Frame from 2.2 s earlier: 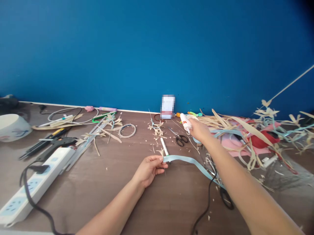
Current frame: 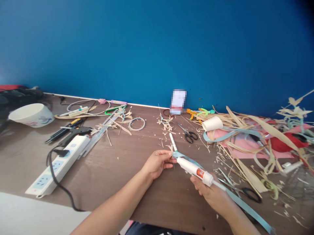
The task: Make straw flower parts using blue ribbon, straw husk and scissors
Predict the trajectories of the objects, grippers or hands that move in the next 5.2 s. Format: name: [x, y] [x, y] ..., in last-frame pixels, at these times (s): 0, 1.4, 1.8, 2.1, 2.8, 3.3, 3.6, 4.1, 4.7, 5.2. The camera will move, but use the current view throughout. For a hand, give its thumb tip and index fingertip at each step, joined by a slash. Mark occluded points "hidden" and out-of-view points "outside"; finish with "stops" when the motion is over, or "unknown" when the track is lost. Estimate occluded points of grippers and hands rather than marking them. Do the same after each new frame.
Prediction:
blue ribbon with straw flower on wire: [200, 166] [185, 158] [242, 203] [242, 205] [212, 183] [208, 179] [207, 177] [190, 163] [184, 159] [183, 159]
white hot glue gun: [195, 171] hidden [200, 170] [196, 169] [243, 148] [199, 140] [194, 143] [198, 145] stops

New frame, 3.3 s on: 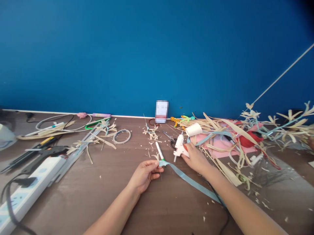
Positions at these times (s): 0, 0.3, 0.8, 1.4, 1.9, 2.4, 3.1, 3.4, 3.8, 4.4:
blue ribbon with straw flower on wire: [191, 182] [190, 181] [174, 170] [169, 166] [168, 167] [167, 167] [166, 169] [166, 170] [194, 181] [195, 182]
right hand: [184, 154]/[183, 148] [180, 156]/[179, 151] [175, 159]/[172, 154] [163, 166]/[162, 169] [162, 168]/[163, 167] [163, 168]/[163, 168] [164, 169]/[163, 169] [164, 169]/[162, 168] [164, 172]/[161, 170] [163, 173]/[162, 174]

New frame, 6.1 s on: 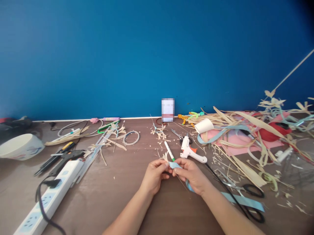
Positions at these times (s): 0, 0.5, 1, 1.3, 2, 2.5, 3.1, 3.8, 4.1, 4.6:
blue ribbon with straw flower on wire: [177, 166] [175, 170] [177, 172] [178, 172] [176, 175] [176, 173] [176, 174] [174, 172] stops
left hand: [170, 163]/[170, 165] [171, 166]/[169, 169] [171, 165]/[170, 169] [171, 165]/[171, 169] [170, 166]/[172, 169] [169, 166]/[170, 167] [169, 165]/[169, 167] [171, 170]/[170, 172] stops
right hand: [174, 169]/[173, 167] [170, 174]/[173, 171] [173, 173]/[170, 170] [173, 173]/[170, 169] [172, 176]/[168, 168] [171, 176]/[168, 170] [171, 176]/[166, 168] [176, 168]/[174, 171] stops

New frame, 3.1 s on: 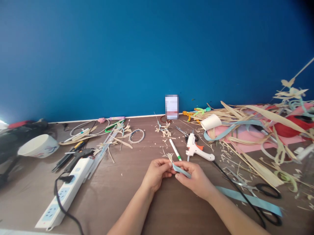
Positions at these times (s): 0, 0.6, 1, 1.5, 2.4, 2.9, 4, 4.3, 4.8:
blue ribbon with straw flower on wire: [182, 172] [180, 170] [180, 170] [179, 170] [182, 166] [179, 162] [183, 162] stops
right hand: [176, 174]/[171, 166] [181, 166]/[180, 169] [181, 167]/[179, 170] [181, 167]/[179, 170] [182, 167]/[178, 162] [181, 172]/[179, 171] [175, 171]/[178, 179] stops

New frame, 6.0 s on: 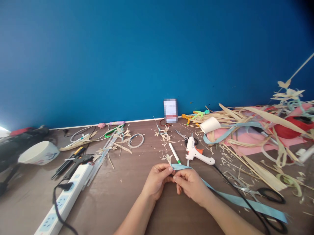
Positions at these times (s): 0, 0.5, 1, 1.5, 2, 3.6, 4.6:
blue ribbon with straw flower on wire: [183, 167] [181, 167] [211, 177] [211, 181] [214, 185] [182, 178] [169, 178]
white and green marker pen: [175, 153] [175, 153] [175, 153] [175, 153] [175, 153] [175, 153] [159, 152]
left hand: [174, 168]/[175, 170] [173, 168]/[172, 170] [178, 173]/[178, 177] [174, 169]/[173, 171] [164, 165]/[162, 167] [146, 155]/[145, 156] [134, 173]/[132, 176]
right hand: [173, 176]/[175, 187] [182, 174]/[183, 178] [176, 173]/[175, 174] [179, 173]/[179, 175] [180, 170]/[184, 176] unknown

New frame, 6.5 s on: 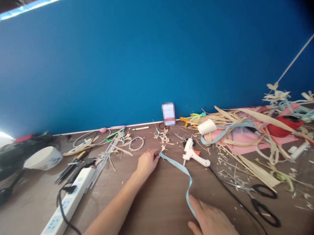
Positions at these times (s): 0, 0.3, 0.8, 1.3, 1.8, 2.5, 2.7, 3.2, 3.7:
blue ribbon with straw flower on wire: [188, 173] [189, 172] [167, 161] stops
wide tapered straw husk: [259, 172] [259, 172] [259, 172] [257, 169] [203, 177] [187, 175] [184, 176] [185, 181] [183, 180]
left hand: [157, 157]/[159, 151] [156, 162]/[156, 155] [153, 165]/[152, 157] [168, 180]/[171, 172] [200, 190]/[198, 177] [185, 168]/[186, 174] [184, 170]/[185, 175] [181, 169]/[183, 177] [179, 168]/[179, 176]
right hand: [199, 220]/[188, 203] [196, 205]/[187, 196] [234, 179]/[237, 186] [267, 172]/[261, 166] [212, 187]/[207, 184] [191, 175]/[195, 179] [187, 178]/[190, 180] [186, 175]/[193, 187] [183, 175]/[186, 182]

